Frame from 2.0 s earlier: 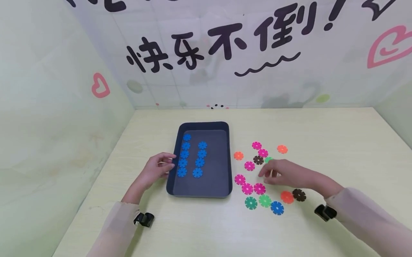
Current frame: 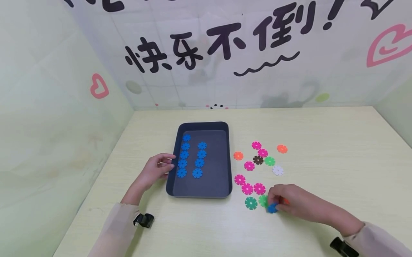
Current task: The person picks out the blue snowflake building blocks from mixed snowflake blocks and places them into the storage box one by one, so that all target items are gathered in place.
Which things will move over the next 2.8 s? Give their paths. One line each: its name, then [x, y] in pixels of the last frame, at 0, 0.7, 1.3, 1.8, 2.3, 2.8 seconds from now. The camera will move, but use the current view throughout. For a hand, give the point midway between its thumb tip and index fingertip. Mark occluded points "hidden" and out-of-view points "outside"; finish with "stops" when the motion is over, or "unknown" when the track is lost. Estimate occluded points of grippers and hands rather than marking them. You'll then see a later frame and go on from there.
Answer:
blue snowflake block: [272, 208] [229, 163] [197, 128] [197, 130] [203, 135] [202, 137]
right hand: [274, 212] [229, 163] [198, 124] [199, 126] [204, 132] [204, 133]

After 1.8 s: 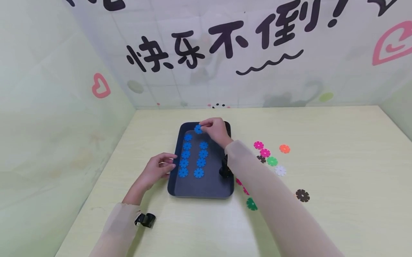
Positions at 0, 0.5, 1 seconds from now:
blue snowflake block: [199, 129] [205, 135] [204, 136]
right hand: [200, 125] [206, 131] [206, 133]

